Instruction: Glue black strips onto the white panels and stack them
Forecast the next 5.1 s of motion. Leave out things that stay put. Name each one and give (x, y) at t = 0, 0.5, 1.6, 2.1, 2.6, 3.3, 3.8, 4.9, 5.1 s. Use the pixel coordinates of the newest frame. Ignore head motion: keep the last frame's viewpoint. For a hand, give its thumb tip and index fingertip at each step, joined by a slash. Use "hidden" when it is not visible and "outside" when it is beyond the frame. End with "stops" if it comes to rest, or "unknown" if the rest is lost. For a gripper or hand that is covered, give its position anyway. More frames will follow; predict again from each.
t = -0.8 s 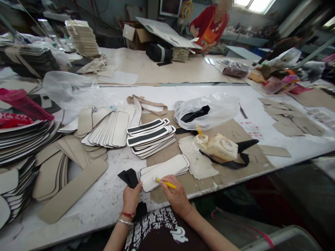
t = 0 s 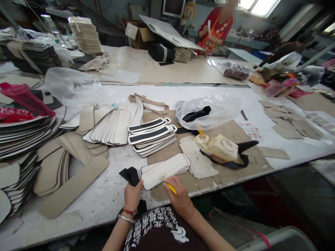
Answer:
yellow glue brush: (170, 185) (171, 180) (194, 163) (192, 159) (162, 171) (192, 165) (150, 173) (185, 161) (183, 158)
bunch of black strips: (130, 177) (132, 177) (132, 176) (133, 171) (141, 177) (130, 183) (131, 178) (133, 175) (133, 176)
black strip: hidden hidden hidden hidden (146, 174) (191, 175) (149, 179) (163, 170) (163, 170)
left hand: (142, 180)/(141, 182) (142, 181)/(142, 183) (143, 178)/(141, 183) (145, 174)/(148, 177) (154, 181)/(157, 181) (143, 187)/(142, 191) (143, 181)/(142, 183) (144, 178)/(143, 184) (146, 177)/(144, 185)
right hand: (168, 185)/(164, 182) (166, 179)/(164, 179) (191, 163)/(189, 161) (186, 158)/(184, 162) (153, 173)/(157, 176) (183, 167)/(186, 169) (148, 174)/(149, 174) (182, 162)/(183, 163) (180, 160)/(183, 160)

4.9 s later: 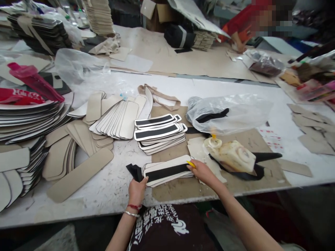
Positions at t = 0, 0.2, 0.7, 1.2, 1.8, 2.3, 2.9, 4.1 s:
yellow glue brush: (192, 165) (190, 162) (189, 160) (188, 158) (194, 160) (200, 166) (198, 171) (205, 172)
bunch of black strips: (136, 173) (135, 173) (136, 173) (135, 173) (136, 174) (127, 177) (121, 175) (121, 176)
white rounded panel: (169, 172) (169, 172) (169, 172) (169, 172) (169, 172) (167, 174) (163, 176) (166, 174)
left hand: (147, 177)/(146, 183) (148, 177)/(146, 184) (149, 177)/(146, 185) (148, 177)/(146, 184) (148, 177)/(146, 185) (142, 181)/(140, 186) (135, 178)/(134, 173) (136, 176)/(136, 169)
right hand: (189, 166)/(190, 168) (186, 163)/(189, 163) (185, 162)/(188, 162) (185, 161)/(188, 162) (191, 159)/(193, 162) (191, 164)/(194, 166) (188, 168)/(190, 173) (195, 165)/(193, 168)

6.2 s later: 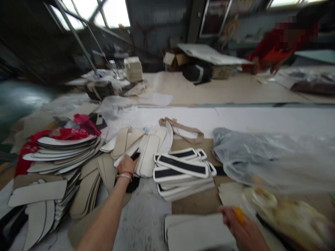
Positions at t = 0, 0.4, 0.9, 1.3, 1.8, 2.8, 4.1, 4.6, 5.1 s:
yellow glue brush: (240, 218) (245, 232) (241, 230) (323, 223) (281, 198) outside outside outside outside
bunch of black strips: (135, 157) (132, 155) (161, 222) (164, 226) (161, 226) (157, 225) (155, 225) (155, 227) (158, 222)
white rounded panel: (202, 232) (202, 231) (201, 236) (200, 243) stops
left hand: (138, 157)/(129, 159) (138, 155)/(126, 157) (169, 231)/(156, 220) (170, 231)/(162, 227) (165, 231)/(159, 226) (166, 236)/(163, 246) (165, 236)/outside (166, 238)/outside (167, 233)/(164, 249)
right hand: (225, 207)/(221, 217) (232, 224)/(233, 232) (235, 224)/(234, 227) (321, 215)/(299, 209) (273, 195)/(271, 195) (286, 248)/(282, 241) outside/(235, 249) outside/(218, 247) outside

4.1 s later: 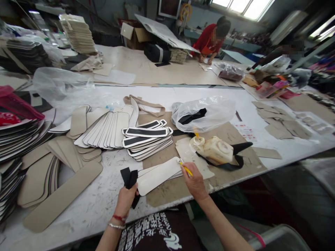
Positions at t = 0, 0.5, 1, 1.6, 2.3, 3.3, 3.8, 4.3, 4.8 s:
yellow glue brush: (186, 169) (177, 176) (174, 177) (151, 177) (161, 179) (147, 177) (147, 176) (148, 176) (181, 163)
bunch of black strips: (129, 179) (129, 180) (131, 176) (129, 182) (139, 186) (130, 183) (132, 180) (131, 179) (130, 179)
black strip: hidden hidden hidden hidden (152, 176) (145, 183) (145, 182) (144, 183) (159, 175)
left hand: (138, 183)/(137, 194) (139, 183)/(138, 194) (139, 180)/(138, 191) (139, 187)/(145, 193) (149, 191)/(153, 195) (138, 186)/(137, 186) (141, 184)/(137, 186) (140, 184)/(137, 185) (139, 183)/(137, 185)
right hand: (183, 168)/(181, 167) (175, 174)/(172, 171) (173, 174)/(172, 174) (140, 181)/(143, 181) (153, 173)/(155, 175) (144, 181)/(147, 179) (143, 180)/(147, 178) (142, 181)/(146, 177) (178, 166)/(180, 167)

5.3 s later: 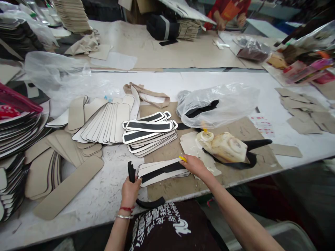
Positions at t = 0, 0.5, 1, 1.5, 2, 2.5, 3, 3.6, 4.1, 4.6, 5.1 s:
yellow glue brush: (184, 160) (184, 161) (184, 161) (185, 161) (193, 159) (190, 160) (198, 163) (187, 156) (189, 147) (165, 169) (176, 174)
bunch of black strips: (131, 173) (132, 172) (133, 172) (133, 172) (133, 172) (133, 173) (124, 179) (115, 165) (113, 155) (134, 171) (135, 173)
white rounded panel: (163, 172) (163, 172) (163, 172) (163, 172) (163, 172) (164, 171) (162, 175) (156, 160) (145, 131) stops
black strip: (162, 171) (162, 172) (162, 172) (162, 172) (164, 171) (163, 171) (162, 174) (156, 160) (145, 131) stops
left hand: (141, 178)/(138, 178) (141, 178)/(138, 180) (141, 177)/(139, 179) (141, 177)/(139, 179) (141, 177)/(139, 180) (141, 177)/(138, 180) (134, 184)/(132, 189) (127, 165)/(127, 166) (123, 157)/(119, 165) (140, 175)/(139, 178) (140, 178)/(139, 183)
right hand: (181, 162)/(184, 162) (182, 163)/(184, 163) (182, 163)/(184, 161) (182, 163)/(184, 161) (190, 159)/(193, 159) (186, 159)/(185, 157) (187, 158)/(188, 159) (180, 145)/(182, 150) (184, 133)/(181, 140) (170, 162)/(165, 166) (173, 172)/(173, 173)

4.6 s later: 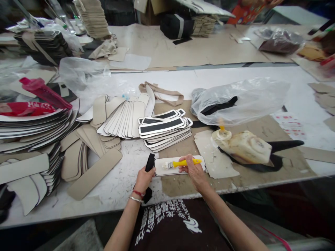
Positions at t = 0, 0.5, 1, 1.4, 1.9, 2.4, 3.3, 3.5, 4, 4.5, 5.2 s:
yellow glue brush: (182, 163) (192, 169) (213, 168) (196, 174) (183, 177) (176, 175) (187, 180) (191, 179) (181, 176) (173, 170) (174, 172)
bunch of black strips: (150, 164) (151, 166) (151, 167) (152, 167) (151, 167) (151, 167) (151, 167) (151, 167) (151, 167) (143, 172) (149, 176)
left hand: (155, 168)/(154, 171) (155, 171)/(154, 176) (156, 172)/(155, 177) (156, 172)/(155, 178) (157, 173)/(155, 178) (156, 173)/(155, 177) (156, 173)/(155, 177) (156, 173)/(155, 178) (155, 172)/(155, 177) (150, 176)/(156, 180) (159, 180)/(163, 184)
right hand: (187, 156)/(181, 161) (189, 167)/(188, 168) (209, 164)/(208, 164) (195, 171)/(191, 169) (181, 175)/(178, 174) (172, 172)/(171, 172) (185, 178)/(181, 176) (187, 177)/(184, 174) (178, 174)/(178, 173) (164, 171)/(166, 175) (165, 164)/(170, 167)

